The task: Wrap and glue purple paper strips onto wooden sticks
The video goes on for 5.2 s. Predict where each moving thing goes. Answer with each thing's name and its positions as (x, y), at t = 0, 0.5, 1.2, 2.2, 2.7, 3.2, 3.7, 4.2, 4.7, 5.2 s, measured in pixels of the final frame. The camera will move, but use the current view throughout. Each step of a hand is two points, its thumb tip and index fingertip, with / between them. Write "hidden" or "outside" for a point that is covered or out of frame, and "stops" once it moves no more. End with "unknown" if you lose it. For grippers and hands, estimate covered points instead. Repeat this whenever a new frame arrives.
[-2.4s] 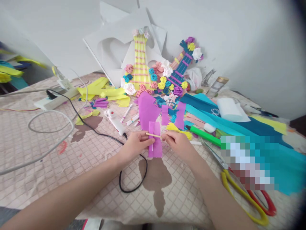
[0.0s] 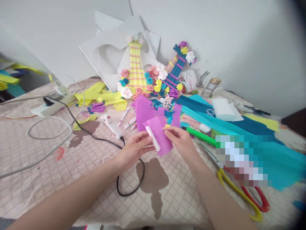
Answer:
purple paper piece wrapped on a white strip: (158, 136) (155, 145) (132, 121) (146, 134) (144, 136) (143, 137) (143, 138) (143, 138) (143, 135) (143, 134)
white hot glue gun: (112, 127) (112, 127) (175, 106) (172, 131) (172, 131) (171, 131) (171, 131) (171, 130) (169, 131) (168, 132)
left hand: (154, 138)/(156, 134) (141, 146)/(148, 136) (128, 118)/(128, 119) (141, 129)/(144, 126) (141, 129)/(145, 126) (141, 128)/(145, 127) (141, 129)/(146, 127) (141, 129)/(145, 127) (140, 129)/(144, 127) (139, 128)/(142, 126)

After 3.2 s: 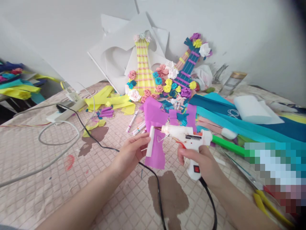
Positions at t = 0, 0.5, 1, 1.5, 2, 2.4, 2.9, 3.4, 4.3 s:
purple paper piece wrapped on a white strip: (155, 148) (156, 149) (156, 149) (156, 145) (155, 143) (155, 142) (154, 140) (153, 139) (150, 136)
white hot glue gun: (189, 140) (190, 140) (190, 140) (188, 142) (187, 143) (187, 144) (187, 145) (187, 146) (185, 148)
left hand: (153, 138)/(157, 135) (153, 139)/(158, 135) (154, 139)/(158, 135) (152, 138)/(156, 135) (150, 137)/(153, 134) (148, 136)/(153, 132) (147, 134)/(152, 132) (146, 134)/(150, 131) (144, 131)/(148, 128)
right hand: (179, 149)/(185, 164) (179, 149)/(186, 164) (178, 149)/(187, 165) (177, 151)/(187, 168) (177, 153)/(188, 167) (176, 154)/(188, 168) (175, 155)/(189, 171) (175, 156)/(187, 171) (174, 160)/(189, 174)

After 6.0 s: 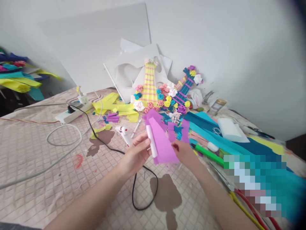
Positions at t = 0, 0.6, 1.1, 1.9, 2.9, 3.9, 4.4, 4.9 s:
purple paper piece wrapped on a white strip: (161, 144) (164, 142) (170, 148) (165, 150) (160, 150) (160, 153) stops
left hand: (151, 140)/(153, 134) (156, 141)/(158, 136) (163, 147)/(166, 142) (163, 146)/(164, 143) (163, 150)/(163, 144) (164, 150)/(162, 145) (165, 150)/(162, 147) (165, 151)/(163, 148)

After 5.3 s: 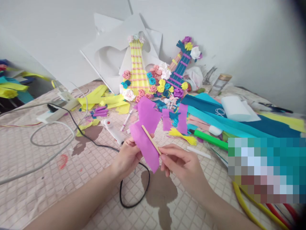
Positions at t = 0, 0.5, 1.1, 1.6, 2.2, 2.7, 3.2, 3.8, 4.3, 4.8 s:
purple paper piece wrapped on a white strip: (145, 146) (146, 146) (147, 146) (148, 149) (156, 148) (168, 143) (169, 140) (170, 139) (159, 157) (156, 162)
wooden stick: (152, 140) (151, 142) (157, 136) (154, 140) (166, 139) (172, 133) (171, 131) (172, 130) (173, 137) (174, 145)
left hand: (152, 143)/(152, 139) (152, 144)/(151, 139) (152, 145)/(152, 139) (154, 146)/(153, 143) (153, 147)/(151, 142) (149, 139)/(152, 136) (151, 149)/(160, 145) (160, 154)/(161, 157) (149, 144)/(151, 147) (160, 165)/(164, 153)
right hand: (161, 157)/(156, 152) (160, 160)/(157, 156) (168, 149)/(163, 148) (165, 153)/(161, 152) (162, 156)/(160, 146) (169, 147)/(166, 146) (169, 142)/(166, 142) (171, 142)/(169, 143) (169, 145)/(168, 142) (162, 158)/(159, 161)

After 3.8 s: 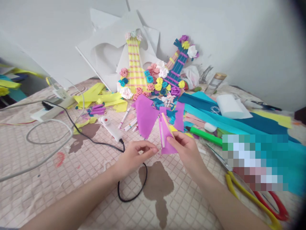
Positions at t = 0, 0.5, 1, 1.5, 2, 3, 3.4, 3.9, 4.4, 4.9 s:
purple paper piece wrapped on a white strip: (166, 135) (155, 152) (153, 157) (153, 157) (153, 157) (153, 157) (159, 148) (161, 147) (161, 149) (155, 141)
wooden stick: (168, 127) (169, 133) (170, 141) (166, 142) (163, 137) (160, 140) (235, 112) (219, 114) (231, 109) (233, 108)
left hand: (157, 149)/(158, 152) (146, 139)/(148, 142) (157, 160)/(160, 148) (156, 158)/(158, 148) (156, 156)/(156, 145) (144, 137)/(167, 146) (144, 133)/(151, 133) (155, 149)/(158, 141) (154, 150)/(156, 146) (152, 147)/(151, 142)
right hand: (167, 138)/(166, 139) (165, 141)/(164, 139) (158, 153)/(156, 156) (158, 152)/(160, 160) (160, 149)/(164, 159) (162, 142)/(161, 145) (213, 116)/(208, 126) (194, 122)/(196, 124) (211, 116)/(215, 126) (215, 115)/(213, 122)

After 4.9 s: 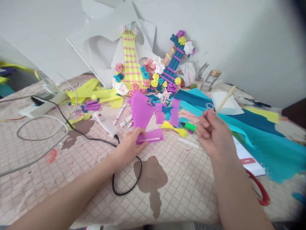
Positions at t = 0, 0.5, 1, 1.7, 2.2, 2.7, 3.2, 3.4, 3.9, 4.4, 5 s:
purple paper piece wrapped on a white strip: (150, 137) (144, 131) (140, 128) (138, 128) (144, 133) (146, 135) (143, 131) (141, 126) (143, 127) (148, 132) (143, 128)
wooden stick: (224, 102) (223, 105) (225, 126) (179, 125) (160, 134) (151, 142) (179, 118) (187, 117) (173, 123) (167, 129) (198, 122)
left hand: (147, 142)/(146, 138) (141, 137)/(136, 123) (139, 133)/(133, 121) (138, 134)/(132, 122) (144, 137)/(138, 127) (148, 142)/(143, 131) (144, 136)/(137, 127) (139, 132)/(132, 124) (141, 132)/(136, 125) (147, 137)/(141, 128) (142, 134)/(134, 124)
right hand: (207, 109)/(205, 116) (203, 115)/(198, 124) (208, 158)/(209, 169) (163, 145)/(168, 147) (153, 143)/(153, 145) (154, 142)/(155, 146) (171, 127)/(168, 133) (172, 127)/(171, 130) (162, 131)/(160, 135) (149, 141)/(153, 146) (174, 126)/(173, 132)

